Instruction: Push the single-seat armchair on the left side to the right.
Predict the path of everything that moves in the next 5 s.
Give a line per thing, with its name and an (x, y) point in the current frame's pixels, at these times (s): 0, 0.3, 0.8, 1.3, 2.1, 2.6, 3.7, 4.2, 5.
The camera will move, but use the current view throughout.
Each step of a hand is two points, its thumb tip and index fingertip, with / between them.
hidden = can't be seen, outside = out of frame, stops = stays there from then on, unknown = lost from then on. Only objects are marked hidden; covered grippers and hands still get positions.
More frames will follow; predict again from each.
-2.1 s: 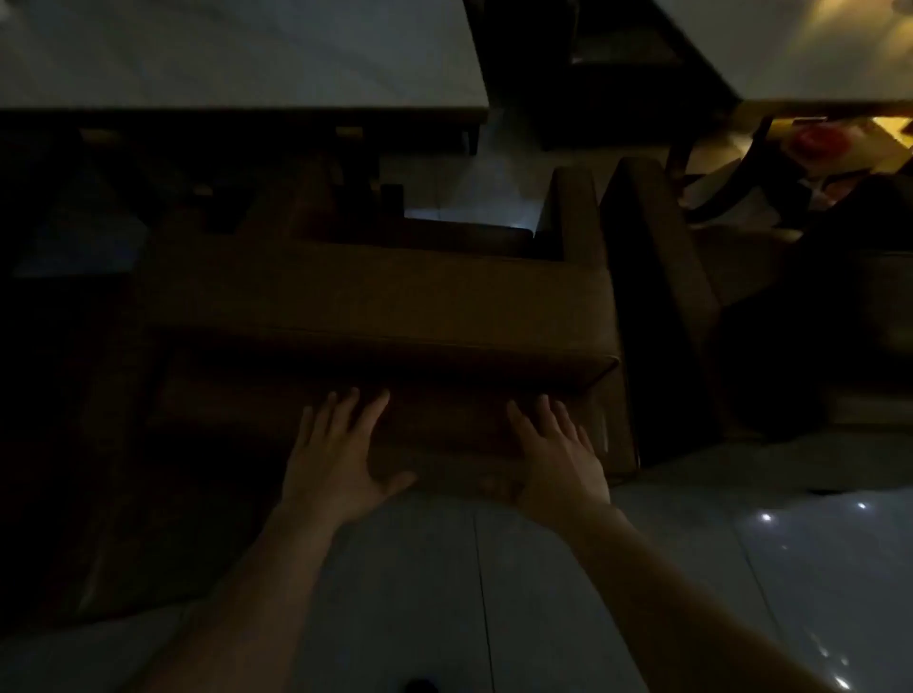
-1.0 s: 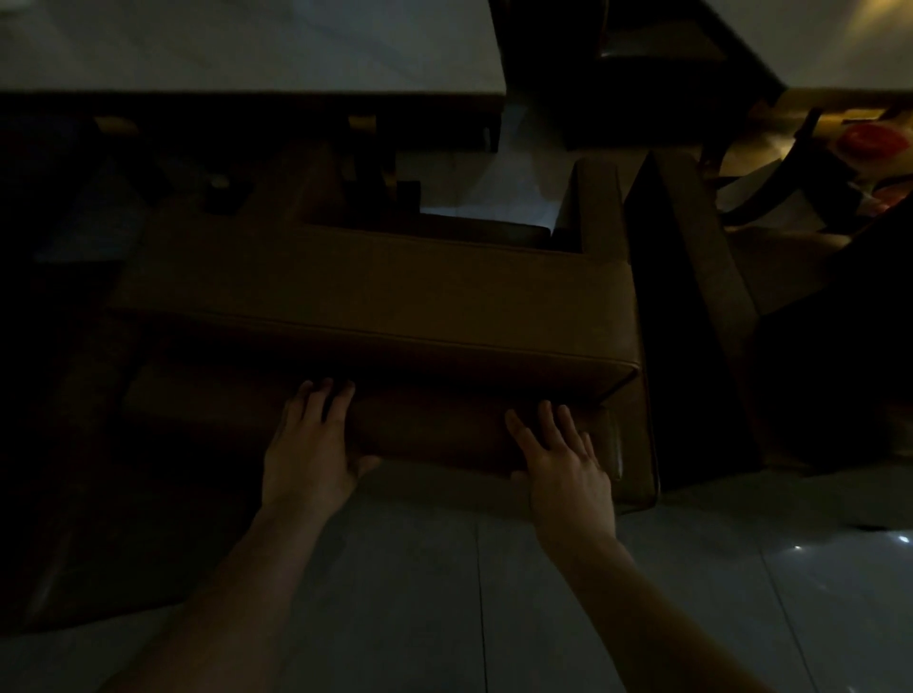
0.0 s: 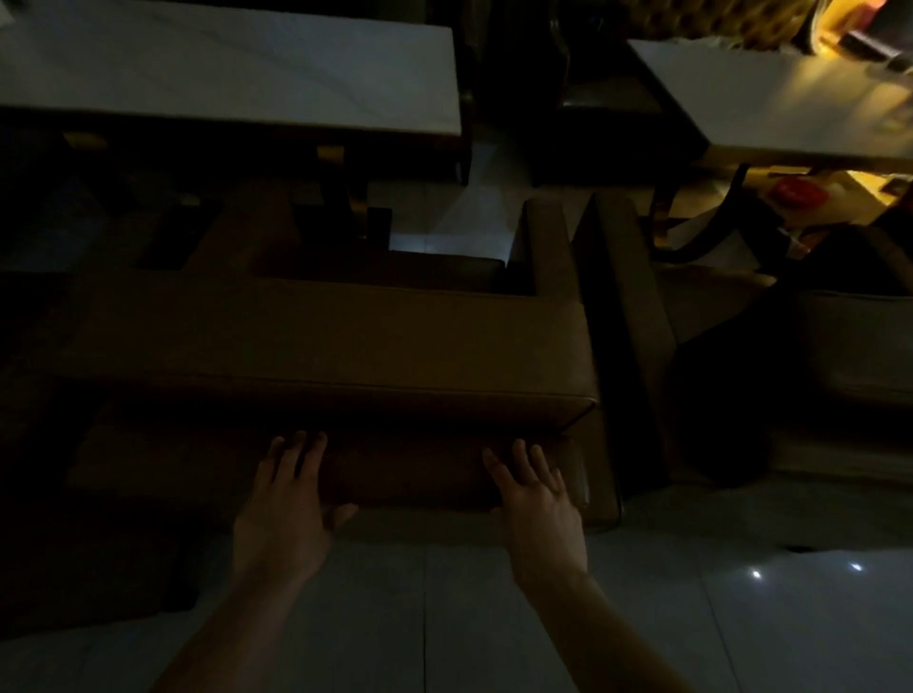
brown leather armchair: (792, 357) (792, 357) (792, 357) (792, 357) (792, 357) (831, 364) (824, 379) (749, 396) (749, 396)
left hand: (356, 497)/(320, 429) (395, 504)/(350, 435) (662, 523)/(602, 421) (891, 519)/(808, 384) outside/(861, 431) (836, 492)/(757, 396) (867, 520)/(795, 438) outside/(883, 458) outside
right hand: (501, 505)/(489, 438) (519, 524)/(518, 451) (723, 532)/(745, 442) outside outside outside outside outside outside

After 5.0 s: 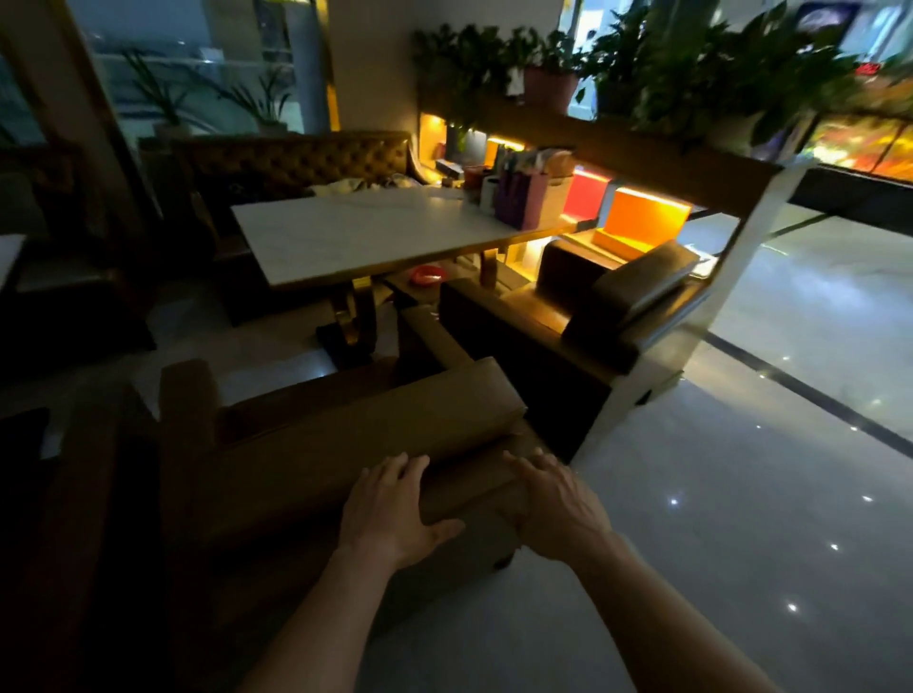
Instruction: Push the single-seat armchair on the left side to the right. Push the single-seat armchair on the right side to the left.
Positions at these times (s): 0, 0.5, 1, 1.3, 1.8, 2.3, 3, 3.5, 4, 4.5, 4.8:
brown leather armchair: (592, 307) (592, 307) (592, 307) (592, 307) (592, 307) (609, 315) (612, 318) (617, 327) (628, 333) (633, 332) (640, 325)
left hand: (466, 517)/(427, 445) (652, 453)/(604, 389) (672, 358)/(631, 323) (668, 333)/(633, 306) (671, 335)/(628, 315) (651, 351)/(617, 332) (645, 354)/(613, 336) (627, 375)/(597, 351) (645, 390)/(614, 366) stops
right hand: (504, 511)/(505, 444) (678, 449)/(685, 399) (687, 363)/(689, 330) (682, 333)/(682, 308) (672, 325)/(662, 302) (661, 341)/(641, 311) (653, 347)/(641, 316) (641, 366)/(635, 333) (658, 378)/(648, 345) stops

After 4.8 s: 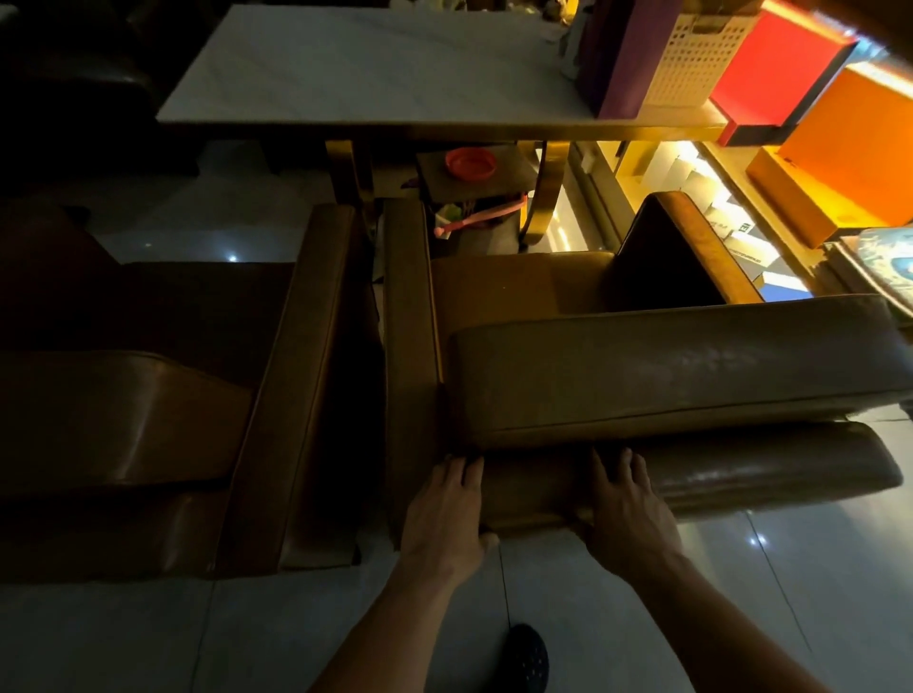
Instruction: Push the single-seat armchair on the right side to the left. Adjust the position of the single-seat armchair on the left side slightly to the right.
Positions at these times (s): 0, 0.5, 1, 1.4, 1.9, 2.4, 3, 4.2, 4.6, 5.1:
brown leather armchair: (121, 407) (121, 407) (121, 407) (121, 407) (121, 407) (121, 407) (121, 407) (121, 407) (121, 407) (44, 409)
brown leather armchair: (656, 372) (647, 370) (647, 370) (647, 370) (647, 370) (645, 369) (644, 368) (523, 373) stops
left hand: (502, 524)/(480, 443) (498, 542)/(480, 460) (461, 562)/(431, 460) (488, 592)/(445, 486) (528, 543)/(489, 451) (573, 527)/(535, 450) (564, 521)/(534, 453) outside outside outside
right hand: (559, 512)/(596, 439) (546, 532)/(580, 460) (540, 556)/(569, 472) (600, 583)/(626, 498) (696, 527)/(709, 432) (689, 508)/(708, 432) (688, 504)/(709, 435) (60, 611)/(99, 518) (11, 606)/(58, 508) (68, 570)/(87, 499)

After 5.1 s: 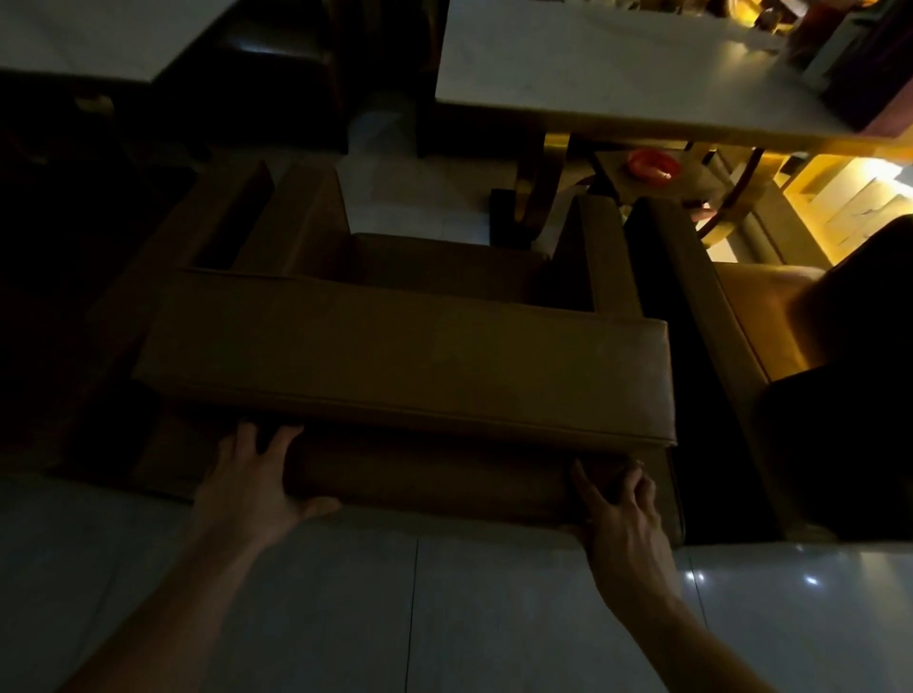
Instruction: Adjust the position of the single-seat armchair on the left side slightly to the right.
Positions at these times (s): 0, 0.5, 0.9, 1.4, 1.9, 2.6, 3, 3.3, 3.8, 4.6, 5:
brown leather armchair: (421, 364) (398, 356) (408, 355) (392, 359) (396, 352) (400, 355) (403, 362) (458, 375) (450, 363) stops
left hand: (344, 501)/(300, 427) (350, 500)/(303, 436) (393, 506)/(344, 446) (387, 502)/(340, 445) (382, 502)/(341, 445) (379, 506)/(332, 449) (375, 521)/(329, 467) (378, 515)/(333, 458) (344, 509)/(326, 447) (423, 615)/(377, 506) outside/(456, 557)
right hand: (565, 518)/(578, 454) (574, 519)/(584, 454) (616, 510)/(624, 443) (614, 507)/(627, 447) (608, 519)/(629, 458) (601, 531)/(621, 465) (599, 536)/(621, 467) (588, 536)/(610, 478) (582, 537)/(623, 467) (609, 628)/(634, 529) outside/(673, 589)

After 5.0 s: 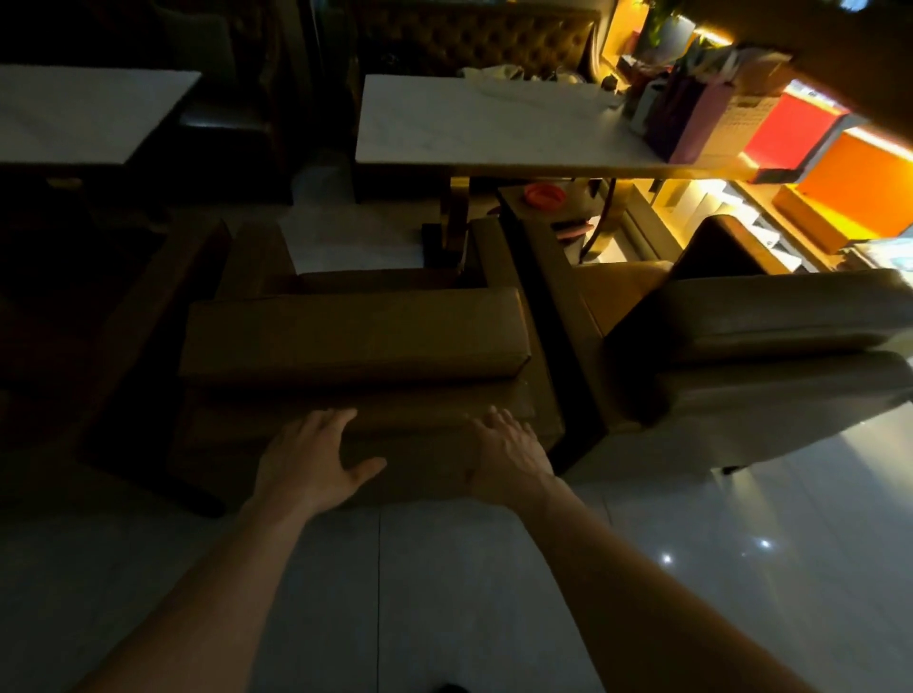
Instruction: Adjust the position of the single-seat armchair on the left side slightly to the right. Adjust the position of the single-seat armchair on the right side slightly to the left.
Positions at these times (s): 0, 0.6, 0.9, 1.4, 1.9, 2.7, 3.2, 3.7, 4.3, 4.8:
brown leather armchair: (64, 329) (64, 329) (64, 329) (64, 329) (64, 329) outside outside outside outside outside
left hand: (388, 458)/(355, 404) (69, 492)/(54, 419) outside outside outside outside outside outside outside outside
right hand: (453, 470)/(467, 407) (160, 481)/(210, 409) outside outside outside outside outside outside outside outside

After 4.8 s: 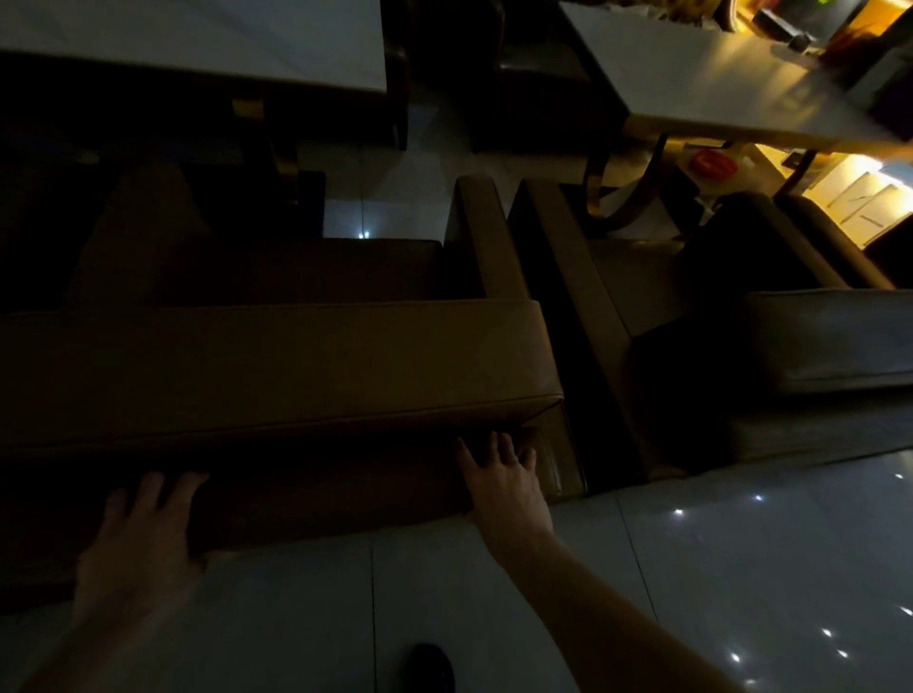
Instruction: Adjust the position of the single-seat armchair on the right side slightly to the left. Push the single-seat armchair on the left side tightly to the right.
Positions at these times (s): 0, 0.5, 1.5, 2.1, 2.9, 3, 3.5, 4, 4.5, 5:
brown leather armchair: (271, 374) (274, 369) (283, 376) (300, 374) stops
left hand: (230, 546)/(203, 476) (233, 566)/(204, 496) (243, 562)/(218, 485) (246, 554)/(215, 471) (216, 534)/(187, 488) (220, 530)/(193, 492) (471, 503)/(438, 465) (772, 486)/(721, 438) (823, 459)/(767, 395) (791, 479)/(750, 396)
right hand: (478, 496)/(461, 427) (474, 502)/(462, 430) (486, 498)/(474, 433) (486, 505)/(474, 431) (484, 514)/(486, 486) (511, 514)/(512, 484) (663, 506)/(661, 473) (868, 485)/(862, 447) (898, 441)/(900, 391) (872, 458)/(861, 394)

